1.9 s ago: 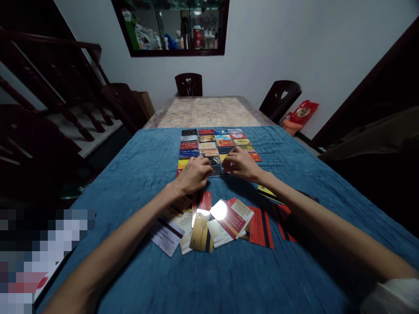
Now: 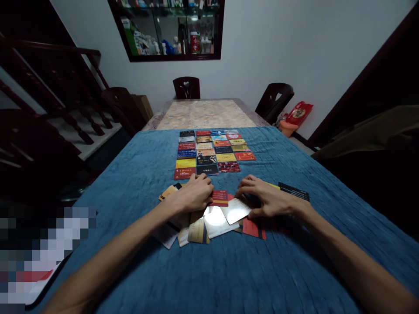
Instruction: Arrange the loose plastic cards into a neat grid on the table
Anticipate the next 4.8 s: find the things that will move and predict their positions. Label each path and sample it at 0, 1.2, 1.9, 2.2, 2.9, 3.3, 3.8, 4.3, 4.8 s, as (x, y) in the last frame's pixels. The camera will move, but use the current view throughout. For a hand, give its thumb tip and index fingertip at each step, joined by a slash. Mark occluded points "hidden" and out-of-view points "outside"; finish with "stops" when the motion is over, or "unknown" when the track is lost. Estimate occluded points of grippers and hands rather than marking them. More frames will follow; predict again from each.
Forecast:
black card with cream back: (236, 209) (229, 194) (225, 185) (225, 185) (225, 184) (225, 183) (224, 181) (219, 175) (213, 163)
left hand: (211, 200)/(208, 199) (220, 194)/(223, 197) (212, 186)/(223, 183) (213, 188)/(225, 182) (213, 186)/(220, 180) (213, 184)/(219, 179) (212, 184)/(219, 176) (207, 183)/(216, 169) (204, 171)/(208, 160)
right hand: (247, 216)/(235, 201) (237, 194)/(233, 194) (238, 187)/(230, 179) (238, 187)/(228, 177) (237, 188)/(231, 176) (235, 186)/(230, 177) (233, 186)/(228, 174) (227, 182)/(222, 167) (220, 170)/(216, 156)

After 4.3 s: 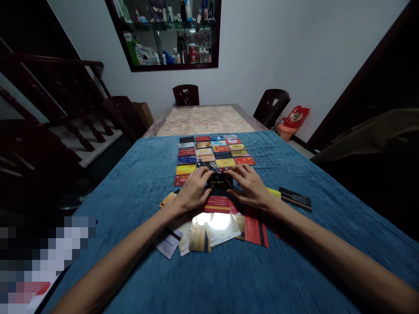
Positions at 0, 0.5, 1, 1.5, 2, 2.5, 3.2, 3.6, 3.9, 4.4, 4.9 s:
black card with cream back: (220, 181) (213, 169) (209, 165) stops
left hand: (208, 189)/(216, 175) (204, 177)/(208, 166) (202, 171)/(204, 165) (200, 170)/(203, 167) (199, 170)/(202, 170) (199, 170)/(201, 170) (199, 170)/(203, 171) (201, 169)/(204, 171) (205, 172)/(207, 173) (203, 179)/(207, 183) (208, 191)/(209, 195)
right hand: (228, 188)/(223, 173) (220, 176)/(216, 162) (215, 169)/(213, 163) (214, 171)/(212, 165) (213, 171)/(212, 166) (213, 170)/(212, 166) (215, 168)/(212, 167) (214, 166)/(212, 165) (219, 167)/(217, 168) (227, 176)/(222, 177) (223, 200)/(220, 196)

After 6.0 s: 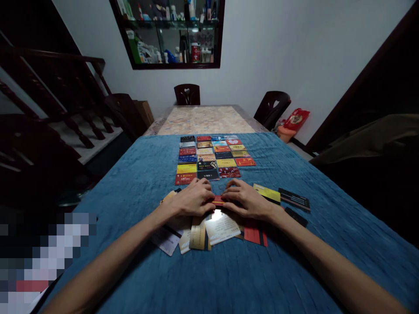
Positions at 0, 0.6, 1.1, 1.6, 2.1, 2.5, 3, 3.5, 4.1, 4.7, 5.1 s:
red card with gold stripe: (218, 201) (219, 194) (217, 190) (217, 189) (218, 187) (218, 185) (217, 179) (207, 161) (194, 148) (187, 146) (187, 149)
left hand: (216, 207)/(210, 206) (215, 194)/(213, 198) (205, 188)/(212, 189) (205, 188)/(214, 186) (205, 184)/(213, 183) (204, 182)/(212, 182) (205, 181)/(212, 172) (197, 169)/(204, 152) (185, 155)/(189, 144) (181, 151)/(184, 147) (181, 154)/(184, 152)
right hand: (222, 205)/(220, 204) (228, 194)/(221, 193) (230, 189)/(222, 185) (229, 189)/(221, 185) (227, 192)/(220, 181) (227, 190)/(220, 179) (228, 185)/(221, 172) (217, 168)/(210, 152) (203, 154)/(196, 143) (195, 149)/(193, 145) (196, 153)/(194, 151)

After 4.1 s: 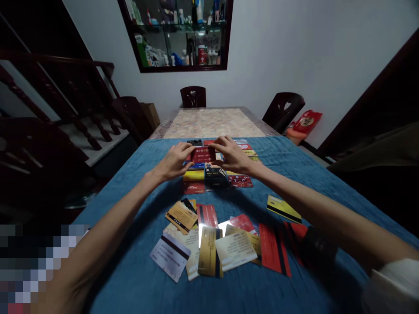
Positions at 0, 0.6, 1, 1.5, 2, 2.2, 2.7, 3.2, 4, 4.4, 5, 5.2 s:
red card with gold stripe: (203, 154) (194, 151) (194, 153) (194, 155) stops
orange-gold card with black stripe: (181, 215) (181, 215) (181, 215) (181, 215) (181, 215) (181, 215) (181, 215) (181, 215) (181, 215) (190, 219) stops
left hand: (192, 162)/(197, 149) (188, 156)/(191, 152) (188, 159)/(191, 157) (188, 160)/(191, 160) (188, 160)/(190, 161) (188, 159)/(191, 160) (186, 160)/(190, 159) (183, 173)/(189, 173) (187, 198)/(195, 196) (188, 216)/(191, 210) (186, 225)/(186, 221) (187, 224)/(182, 226)
right hand: (212, 161)/(205, 148) (203, 154)/(200, 149) (203, 157)/(201, 156) (203, 159)/(200, 157) (203, 159)/(201, 158) (202, 159)/(200, 158) (204, 156)/(201, 155) (197, 179)/(195, 178) (186, 231)/(190, 216) (198, 228)/(199, 216) (199, 229)/(204, 219) (201, 228)/(204, 220)

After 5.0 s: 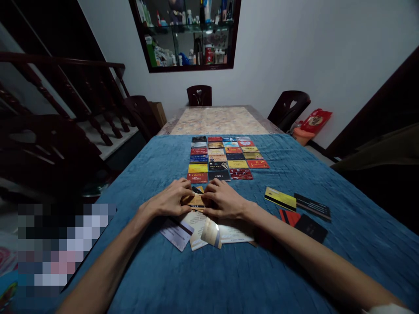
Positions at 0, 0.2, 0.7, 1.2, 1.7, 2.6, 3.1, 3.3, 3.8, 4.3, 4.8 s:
orange-gold card with black stripe: (196, 201) (196, 202) (196, 198) (198, 193) (197, 188) (201, 182) (209, 174) (215, 166) (220, 155) stops
left hand: (190, 208)/(190, 205) (191, 208)/(187, 209) (191, 200)/(191, 203) (189, 190)/(189, 197) (187, 189)/(191, 190) (192, 182)/(198, 177) (199, 177)/(205, 167) (205, 175)/(211, 160) (211, 161)/(216, 149) (213, 157)/(214, 153) (214, 160)/(213, 158)
right hand: (202, 212)/(206, 205) (203, 211)/(206, 206) (204, 200)/(205, 203) (206, 190)/(203, 192) (207, 193)/(198, 184) (210, 185)/(203, 175) (218, 178)/(211, 166) (221, 172)/(216, 159) (228, 159)/(222, 149) (227, 156)/(224, 153) (227, 160)/(225, 159)

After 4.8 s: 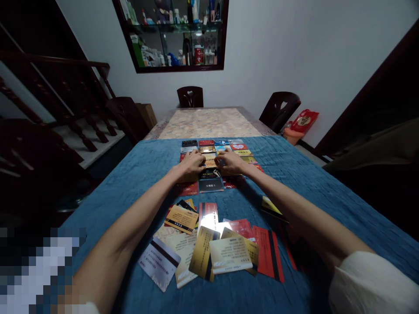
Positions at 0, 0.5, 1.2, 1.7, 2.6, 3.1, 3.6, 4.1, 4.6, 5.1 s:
orange-gold card with black stripe: (209, 161) (209, 162) (210, 162) (210, 163) (214, 169) stops
cream card with printed text: (230, 254) (230, 254) (230, 254) (230, 254) (230, 254) (230, 254) (239, 250) (240, 239) (242, 230) (238, 220)
left hand: (205, 168)/(204, 165) (204, 169)/(205, 167) (204, 167)/(205, 167) (202, 167)/(205, 167) (207, 171)/(209, 169) (219, 204)/(227, 199) (237, 260)/(233, 240) (235, 254)/(233, 240) (233, 239)/(227, 242) (227, 219)/(229, 226)
right hand: (219, 166)/(217, 166) (218, 167)/(217, 168) (218, 166)/(216, 167) (220, 167)/(217, 167) (237, 182)/(233, 181) (243, 219)/(237, 218) (248, 259)/(235, 232) (250, 240)/(235, 220) (254, 227)/(239, 221) (251, 219)/(244, 220)

